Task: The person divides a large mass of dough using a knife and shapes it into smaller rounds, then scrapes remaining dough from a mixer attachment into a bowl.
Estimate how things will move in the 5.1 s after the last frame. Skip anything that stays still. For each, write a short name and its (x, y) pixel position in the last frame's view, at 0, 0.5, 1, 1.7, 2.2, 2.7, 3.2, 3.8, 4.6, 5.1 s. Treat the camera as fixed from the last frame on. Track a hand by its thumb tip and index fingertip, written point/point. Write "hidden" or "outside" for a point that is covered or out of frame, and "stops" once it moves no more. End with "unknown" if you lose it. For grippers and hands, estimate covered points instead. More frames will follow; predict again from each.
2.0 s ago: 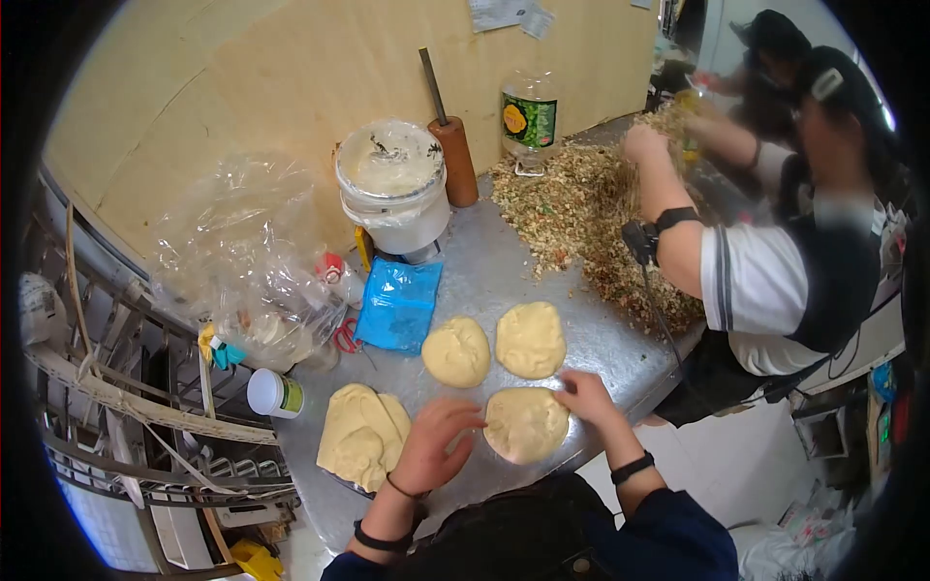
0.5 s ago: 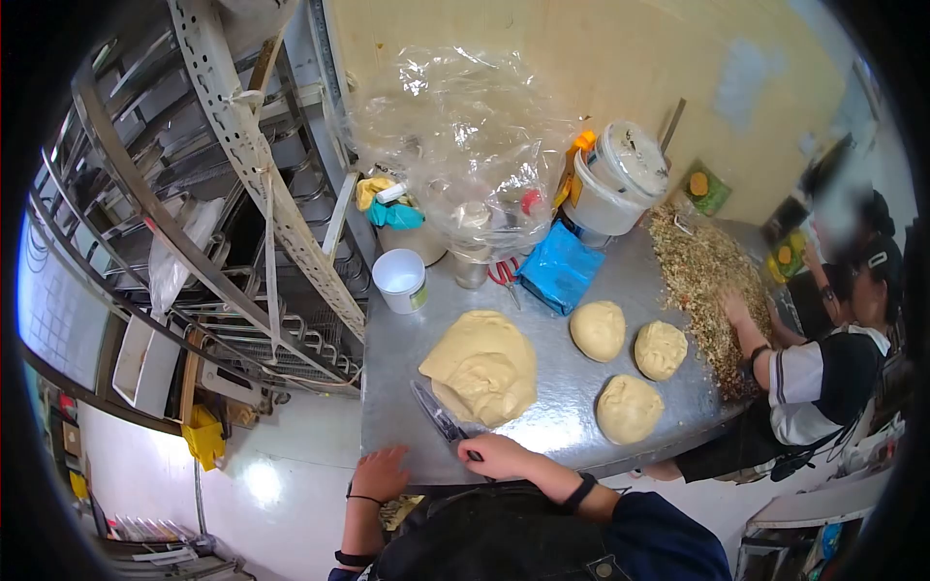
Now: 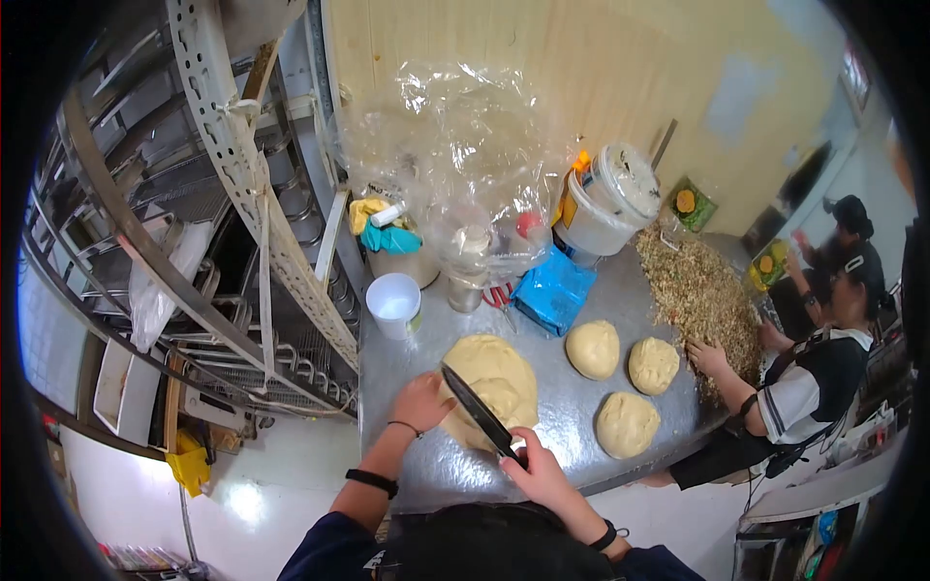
black-handled knife: (484, 415) (519, 375) (483, 381) (449, 376) (495, 402) (574, 459) (571, 465) (497, 429) (546, 474) (516, 384)
large yellow dough mass: (490, 389) (488, 391) (488, 390) (487, 393) (488, 398) (483, 409) (486, 397) (481, 403) (492, 385) (492, 385)
left hand: (453, 401)/(442, 374) (475, 383)/(453, 351) (462, 387)/(449, 367) (452, 388)/(441, 376) (458, 462)/(456, 447) (425, 459)/(406, 422) (492, 443)/(493, 413) (424, 497)/(422, 481) (395, 468)/(395, 428) (429, 484)/(429, 444)
right hand: (504, 463)/(514, 435) (528, 413)/(534, 384) (498, 392)/(502, 389) (476, 381)/(474, 379) (514, 408)/(517, 405) (598, 479)/(602, 476) (578, 499)/(583, 498) (512, 454)/(517, 451) (564, 501)/(570, 493) (491, 441)/(496, 415)

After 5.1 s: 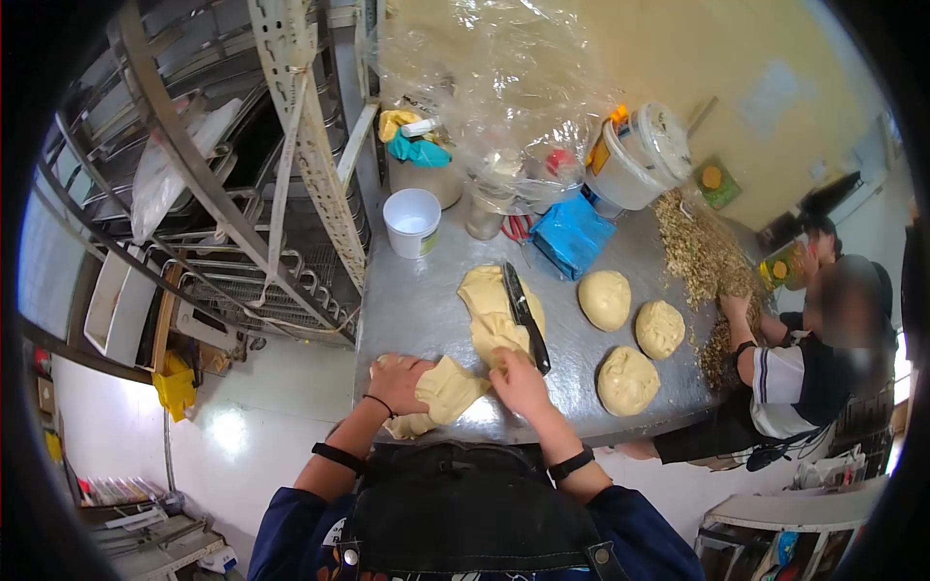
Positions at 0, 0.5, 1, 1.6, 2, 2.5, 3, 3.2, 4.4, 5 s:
yellow dough portion: (440, 394) (427, 405) (414, 411) (442, 387) (467, 375) (470, 398) (414, 400) (410, 398) (448, 418) (478, 442)
left hand: (425, 413)/(430, 369) (426, 418)/(422, 398) (418, 426)/(408, 393) (376, 421)/(374, 353) (438, 474)/(440, 456) (386, 414)/(439, 378) (400, 380)/(427, 371) (387, 374)/(411, 365) (419, 405)/(367, 365) (418, 385)/(488, 362)
right hand: (497, 372)/(506, 345) (458, 408)/(468, 403) (391, 473)/(365, 447) (437, 443)/(431, 387) (474, 388)/(475, 352) (490, 370)/(479, 336) (430, 416)/(436, 361) (419, 444)/(427, 387) (509, 373)/(457, 350) (540, 399)/(506, 399)

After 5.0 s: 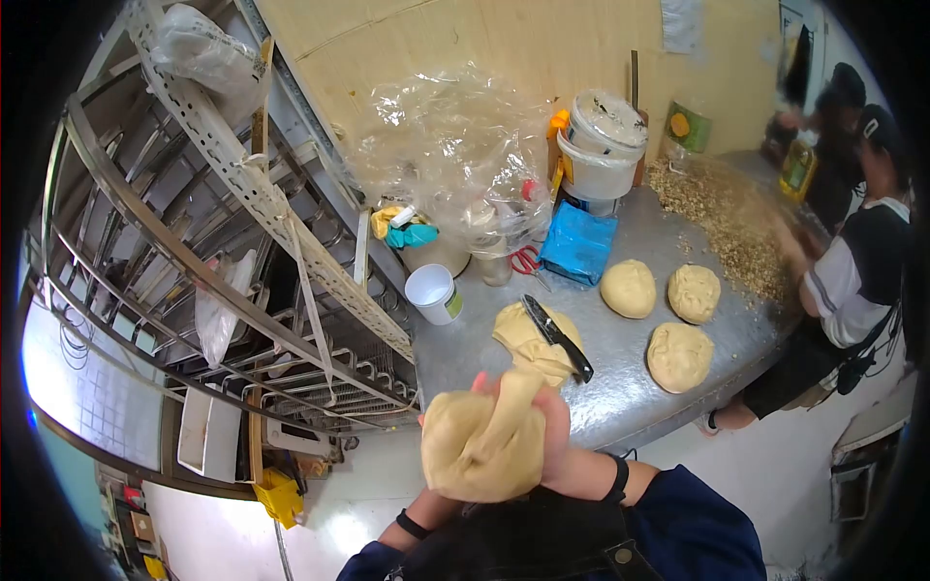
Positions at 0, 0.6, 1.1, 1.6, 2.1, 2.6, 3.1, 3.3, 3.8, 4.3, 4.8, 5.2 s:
yellow dough portion: (484, 440) (420, 426) (474, 417) (459, 415) (426, 417) (463, 410) (460, 413) (451, 415) (489, 430) (480, 432) (563, 423) (659, 346)
left hand: (415, 402)/(487, 377) (335, 437)/(403, 378) (402, 442)/(443, 375) (381, 404)/(427, 378) (390, 402)/(425, 369) (392, 387)/(443, 364) (426, 395)/(456, 372) (419, 407)/(448, 386) (474, 431)/(462, 427) (488, 435)/(476, 425) (573, 446)/(568, 388) (492, 391)/(475, 344)
right hand: (524, 391)/(494, 398) (545, 380)/(499, 363) (517, 379)/(458, 381) (510, 374)/(459, 381) (468, 370)/(466, 353) (510, 370)/(469, 371) (483, 391)/(496, 352) (486, 384)/(500, 337) (490, 424)/(479, 389) (481, 470)/(477, 404) (573, 424)/(587, 401) (669, 345)/(688, 327)

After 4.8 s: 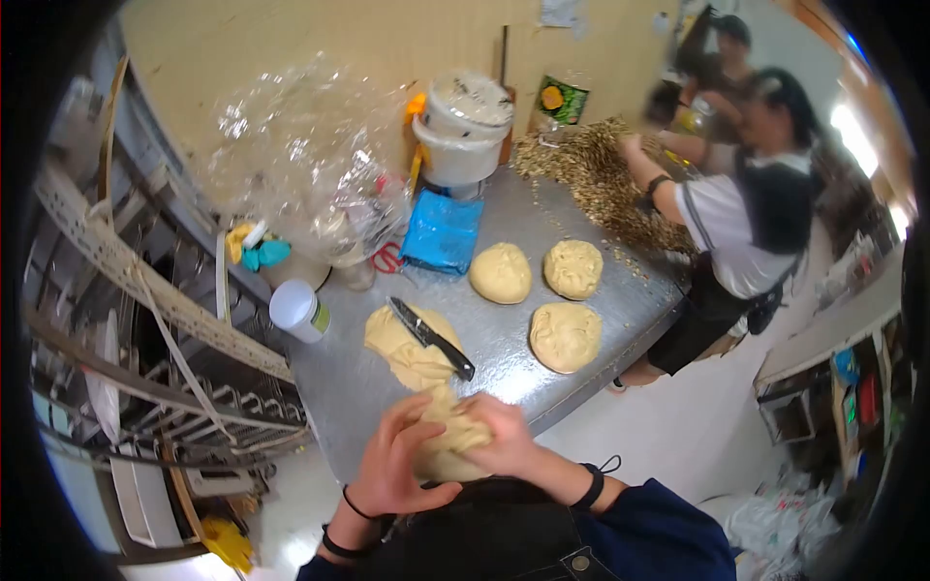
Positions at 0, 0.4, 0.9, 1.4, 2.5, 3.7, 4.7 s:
black-handled knife: (432, 337) (432, 337) (432, 337) (429, 325) (451, 252) stops
large yellow dough mass: (410, 346) (410, 346) (410, 346) (410, 346) (413, 354) (347, 386) (394, 392)
yellow dough portion: (449, 439) (539, 336) (485, 353) (506, 354) stops
left hand: (457, 475)/(435, 421) (361, 428)/(331, 381) (365, 401)/(350, 372) (368, 358)/(357, 336) (430, 399)/(420, 368) (317, 400)/(323, 382) (314, 445)/(366, 424)
right hand: (456, 445)/(464, 420) (547, 344)/(566, 323) (452, 338)/(445, 304) (452, 348)/(448, 319) (451, 280)/(460, 268) (461, 420)/(450, 401) (405, 412)/(397, 367)

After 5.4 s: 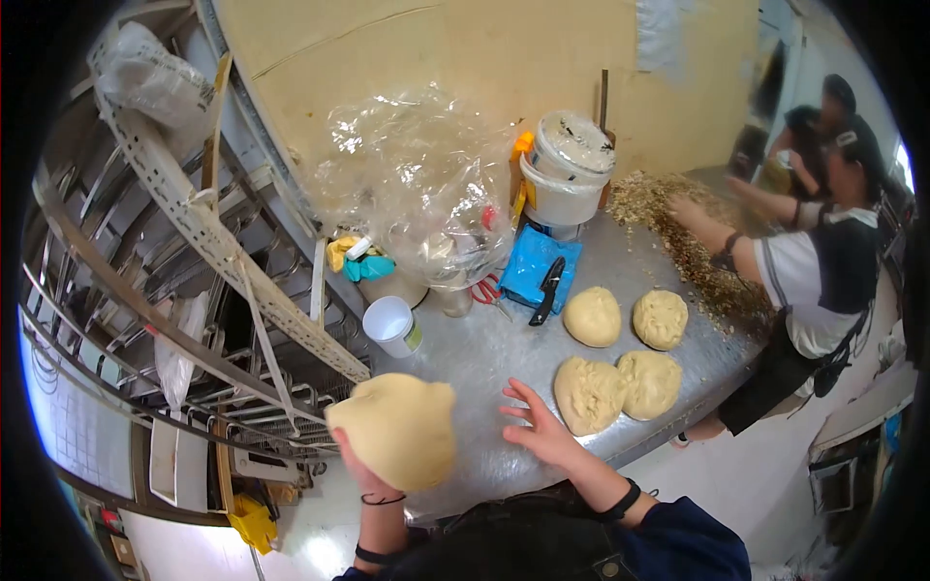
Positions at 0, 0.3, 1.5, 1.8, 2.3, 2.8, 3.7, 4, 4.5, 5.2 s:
large yellow dough mass: (397, 430) (448, 457) (440, 440) (434, 452) (445, 465) (467, 448) (479, 468) (488, 419) (489, 416) (466, 437)
left hand: (338, 427)/(377, 397) (387, 455)/(433, 426) (376, 443)/(413, 415) (377, 437)/(414, 419) (382, 439)/(436, 426) (419, 425)/(451, 422) (446, 430)/(470, 429) (457, 394)/(465, 386) (437, 426)/(470, 402) (447, 431)/(451, 403)
right hand: (497, 440)/(508, 384) (490, 453)/(453, 413) (485, 409)/(446, 418) (473, 405)/(461, 401) (480, 465)/(448, 428) (499, 432)/(469, 416) (495, 463)/(457, 408) (489, 423)/(471, 407) (498, 419)/(478, 396) (472, 423)/(479, 392)

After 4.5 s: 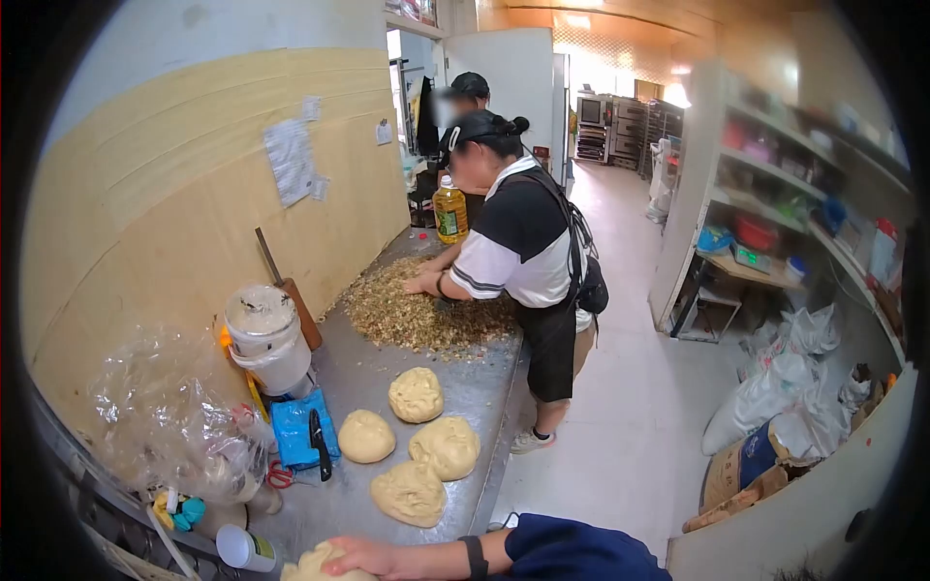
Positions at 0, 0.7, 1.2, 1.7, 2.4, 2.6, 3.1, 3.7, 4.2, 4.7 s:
large yellow dough mass: (325, 566) outside (328, 532) (338, 537) (345, 535) stops
left hand: outside/(310, 565) outside/(305, 574) (325, 570)/(299, 550) outside outside outside outside outside outside outside
right hand: (326, 564)/(307, 558) (327, 578)/(311, 555) (327, 512)/(316, 501) (320, 545)/(302, 525) (344, 564)/(316, 542) (347, 564)/(318, 542) (363, 567)/(335, 545) outside outside outside

